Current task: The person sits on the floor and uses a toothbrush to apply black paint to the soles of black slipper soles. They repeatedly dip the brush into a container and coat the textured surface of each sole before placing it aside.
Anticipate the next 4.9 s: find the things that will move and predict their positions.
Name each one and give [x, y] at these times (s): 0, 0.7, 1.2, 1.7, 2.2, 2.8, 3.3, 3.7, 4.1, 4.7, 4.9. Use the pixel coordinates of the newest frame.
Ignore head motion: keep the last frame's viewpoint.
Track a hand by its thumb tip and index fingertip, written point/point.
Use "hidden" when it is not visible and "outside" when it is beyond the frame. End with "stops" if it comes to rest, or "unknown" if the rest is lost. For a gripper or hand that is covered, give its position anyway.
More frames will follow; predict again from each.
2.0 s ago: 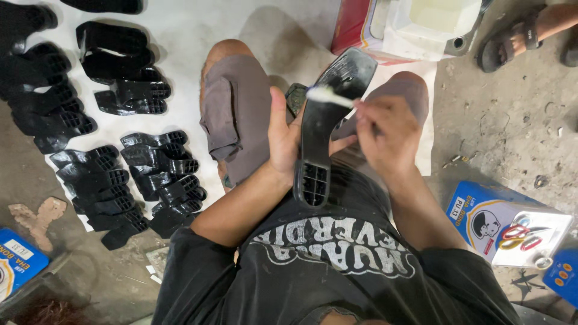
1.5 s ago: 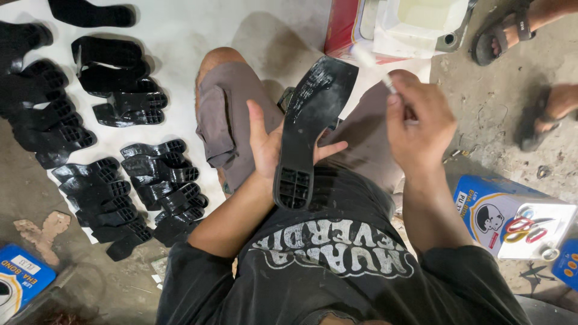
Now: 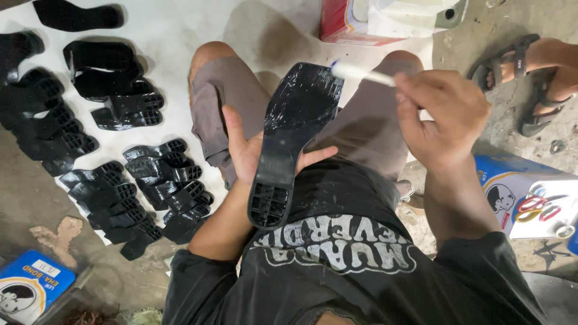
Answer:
white and blue toothbrush: [379, 79] [442, 10] [429, 44] [302, 129] [302, 138] [324, 149] [351, 105] [369, 101] [345, 136] [316, 146] [307, 114]
black slipper sole: [287, 140] [279, 123] [271, 109] [280, 106] [279, 113] [274, 108] [284, 116] [283, 116] [283, 115] [278, 112] [286, 108]
left hand: [218, 110]/[303, 92] [230, 105]/[284, 96] [215, 105]/[268, 86] [203, 117]/[269, 74] [200, 122]/[272, 79] [196, 116]/[267, 79] [200, 116]/[273, 90] [198, 116]/[273, 91] [196, 117]/[271, 94] [200, 116]/[272, 84] [206, 122]/[273, 84]
right hand: [402, 89]/[398, 77] [448, 16]/[446, 11] [433, 53]/[430, 37] [316, 129]/[311, 124] [319, 137]/[314, 132] [339, 141]/[334, 136] [372, 113]/[363, 108] [391, 106]/[382, 99] [362, 128]/[358, 124] [329, 139]/[323, 130] [331, 124]/[326, 118]

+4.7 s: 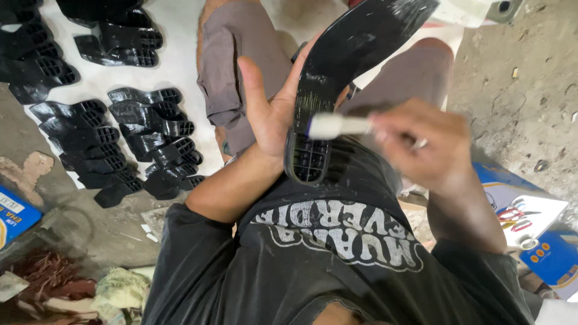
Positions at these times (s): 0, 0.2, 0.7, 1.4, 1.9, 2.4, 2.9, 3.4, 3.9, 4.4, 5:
white and blue toothbrush: [361, 125] [358, 87] [433, 106] [489, 11] [527, 24] [386, 98] [390, 109] [386, 112] [382, 75] [392, 57] [337, 140]
black slipper sole: [330, 77] [331, 75] [341, 57] [311, 9] [286, 10] [307, 23] [249, 28] [256, 152] [269, 151] [273, 135] [264, 136]
left hand: [236, 61]/[332, 41] [237, 71]/[323, 43] [293, 83]/[334, 48] [285, 92]/[309, 58] [285, 109]/[314, 68] [301, 119]/[320, 74] [308, 126]/[321, 72] [341, 105]/[305, 93] [343, 99]/[310, 94] [337, 103]/[307, 93] [339, 105]/[312, 89]
right hand: [377, 120]/[375, 109] [382, 104]/[380, 96] [370, 139]/[368, 112] [478, 25]/[486, 9] [530, 28]/[530, 15] [399, 107]/[402, 97] [406, 110]/[412, 108] [401, 111]/[405, 107] [392, 93]/[394, 83] [398, 81]/[403, 74] [362, 132]/[363, 131]

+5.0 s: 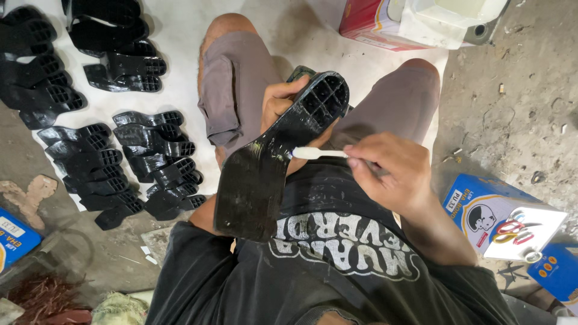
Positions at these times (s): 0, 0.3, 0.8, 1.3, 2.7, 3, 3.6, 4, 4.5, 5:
white and blue toothbrush: [334, 153] [381, 57] [346, 82] [351, 81] outside outside [346, 88] outside outside [391, 51]
black slipper sole: [271, 153] [267, 125] [141, 17] outside outside stops
black slipper sole: hidden hidden hidden outside outside outside [323, 22] [319, 97] [301, 82] [338, 99]
left hand: [335, 121]/[309, 108] [324, 119]/[301, 86] [148, 36]/[160, 20] outside [295, 36]/[298, 19] [339, 79]/[346, 62] [333, 19]/[345, 15] [323, 103]/[333, 72] [305, 103]/[309, 37] [332, 131]/[340, 48]
right hand: [358, 146]/[359, 145] [387, 79]/[390, 69] [352, 91]/[356, 84] [358, 88]/[360, 80] outside outside [338, 83]/[355, 67] [496, 17]/outside [522, 13]/[520, 0] [398, 71]/[401, 58]

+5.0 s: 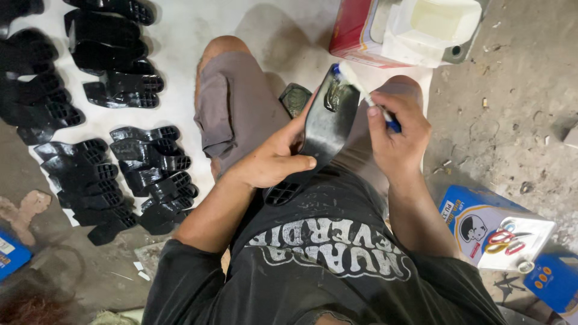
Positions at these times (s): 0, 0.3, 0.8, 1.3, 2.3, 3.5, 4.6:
white and blue toothbrush: [365, 95] [338, 127] [335, 138] [354, 124] [460, 31] [347, 119] [350, 133]
black slipper sole: [321, 135] [321, 131] [306, 130] [294, 130] [300, 120] [320, 125] [303, 117]
left hand: [315, 165]/[320, 93] [313, 165]/[319, 94] [302, 165]/[306, 97] [291, 163]/[293, 98] [294, 143]/[296, 98] [298, 162]/[312, 106] [212, 116]/[295, 90]
right hand: [372, 112]/[374, 101] [360, 129]/[358, 123] [358, 138]/[357, 129] [372, 129]/[370, 119] [471, 38]/[463, 26] [367, 124]/[365, 120] [368, 138]/[365, 132]

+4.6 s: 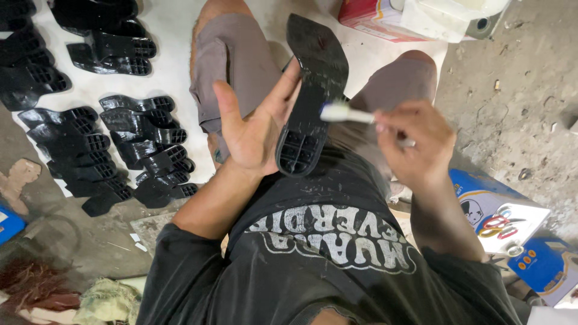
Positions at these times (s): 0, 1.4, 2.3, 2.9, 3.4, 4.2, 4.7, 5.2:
white and blue toothbrush: [363, 116] [478, 36] [356, 123] [365, 113] [345, 143] [363, 125] [363, 124] [364, 97]
black slipper sole: [312, 95] [279, 47] [286, 57] [271, 127] [277, 135] [304, 80] [314, 53] [137, 27]
left hand: [212, 87]/[307, 63] [267, 94]/[279, 60] [288, 122]/[289, 62] [312, 116]/[300, 104] [312, 115]/[283, 100] [316, 126]/[308, 72] [240, 68]/[281, 55] [86, 24]/[114, 31]
right hand: [382, 123]/[381, 116] [492, 48]/[490, 36] [375, 123]/[379, 119] [370, 121]/[373, 116] [357, 138]/[358, 133] [334, 127]/[400, 61] [323, 113]/[387, 67] [340, 102]/[396, 52]

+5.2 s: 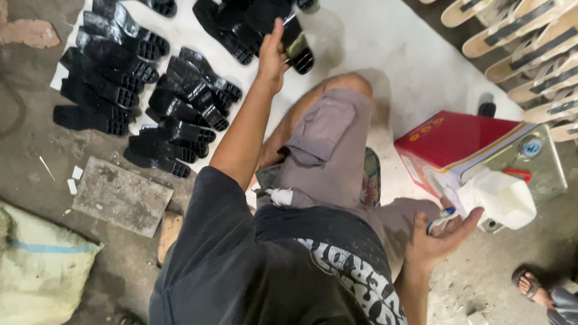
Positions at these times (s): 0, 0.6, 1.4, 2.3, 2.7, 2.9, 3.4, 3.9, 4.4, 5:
white and blue toothbrush: [440, 219] [434, 200] [456, 220] [536, 264] [521, 250] [532, 226] [531, 168] [534, 156] outside outside
black slipper sole: [289, 38] [304, 7] outside outside outside outside outside outside outside hidden
black slipper sole: [487, 109] [487, 109] [487, 109] [487, 109] [487, 109] [487, 109] [477, 142] [471, 137] [544, 219] [514, 251]
left hand: [278, 18]/[284, 33] [275, 84]/[268, 73] [284, 173]/[279, 156] [566, 154]/outside [577, 167]/outside outside outside [573, 162]/outside [570, 178]/outside outside
right hand: [420, 210]/[482, 209] [419, 194]/[462, 186] [446, 218]/[484, 213] [516, 257]/[508, 256] [508, 247]/[501, 244] [520, 223]/[511, 226] [517, 169]/[533, 170] [519, 157]/[536, 161] outside outside

